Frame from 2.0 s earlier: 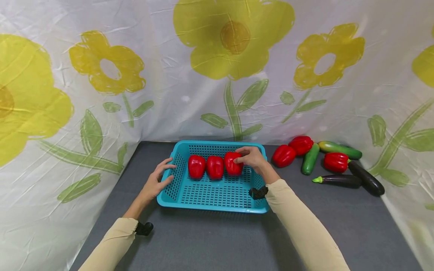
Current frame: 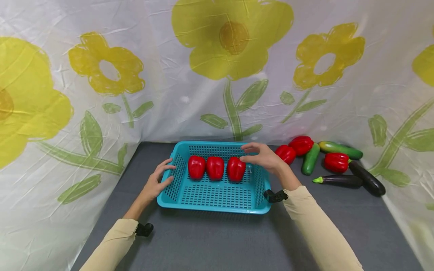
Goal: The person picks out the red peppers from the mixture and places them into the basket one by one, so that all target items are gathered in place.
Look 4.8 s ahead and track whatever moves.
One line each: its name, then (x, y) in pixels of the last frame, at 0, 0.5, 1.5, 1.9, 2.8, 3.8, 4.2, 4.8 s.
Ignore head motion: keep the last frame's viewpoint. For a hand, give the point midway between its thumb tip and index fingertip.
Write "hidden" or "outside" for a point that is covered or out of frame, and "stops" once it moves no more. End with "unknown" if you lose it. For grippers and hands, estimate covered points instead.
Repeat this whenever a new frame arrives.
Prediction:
right hand: (236, 153) (246, 152) (274, 158) (285, 162) (290, 154) (282, 151) stops

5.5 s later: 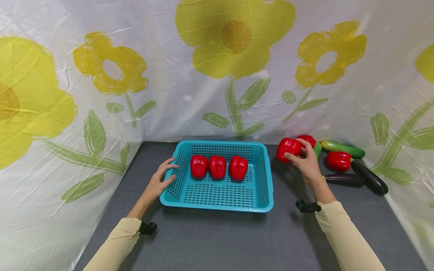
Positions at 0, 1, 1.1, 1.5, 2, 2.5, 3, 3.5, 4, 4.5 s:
red bell pepper: (289, 150) (276, 148) (271, 147) (259, 143) (243, 145) (220, 155) (212, 163) (203, 171) (199, 177) (199, 184)
right hand: (286, 146) (272, 144) (268, 143) (256, 138) (239, 139) (217, 149) (206, 156) (199, 164) (195, 170) (195, 177)

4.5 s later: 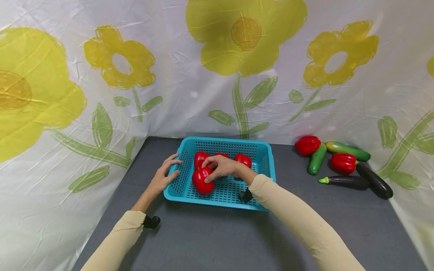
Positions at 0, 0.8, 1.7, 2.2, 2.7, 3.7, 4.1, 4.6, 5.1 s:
red bell pepper: (203, 181) (202, 184) (200, 187) (200, 186) (200, 187) (195, 186) stops
right hand: (199, 174) (199, 177) (200, 180) (199, 180) (200, 179) (199, 176) (205, 171) (222, 164) (250, 155)

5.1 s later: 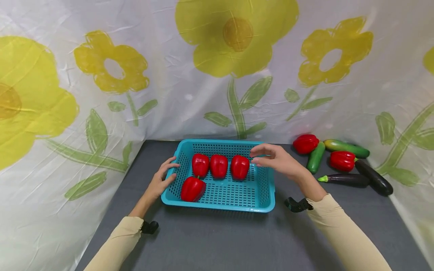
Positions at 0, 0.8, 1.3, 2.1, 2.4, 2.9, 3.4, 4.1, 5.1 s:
red bell pepper: (306, 144) (306, 144) (306, 144) (306, 144) (306, 144) (304, 144) (304, 141) (302, 139) (292, 144)
right hand: (247, 156) (294, 155) (306, 143) (303, 136) (301, 136) (301, 138) (302, 136) (302, 136) (293, 141)

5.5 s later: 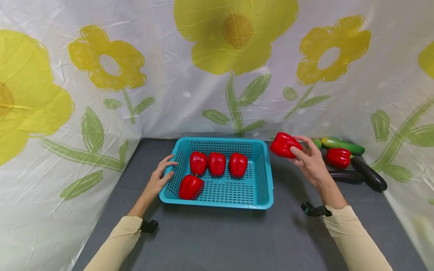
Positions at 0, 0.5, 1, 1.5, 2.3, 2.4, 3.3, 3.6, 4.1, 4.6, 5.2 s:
red bell pepper: (285, 146) (278, 147) (268, 150) (255, 151) (233, 158) (231, 159) (220, 164) (219, 171) (216, 177) (216, 179) (216, 185)
right hand: (286, 143) (277, 143) (267, 144) (254, 148) (230, 152) (227, 153) (218, 158) (215, 163) (213, 168) (212, 171) (213, 177)

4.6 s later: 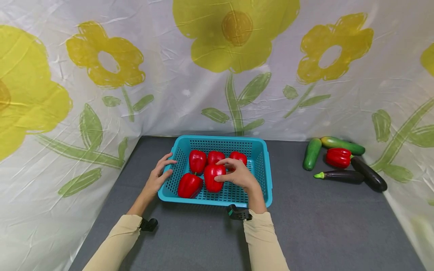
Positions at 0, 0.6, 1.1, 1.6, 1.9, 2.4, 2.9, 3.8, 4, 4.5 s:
right hand: (211, 170) (212, 176) (213, 175) (219, 167) (227, 163) (238, 159) (259, 157) (310, 156) (321, 154) (333, 153)

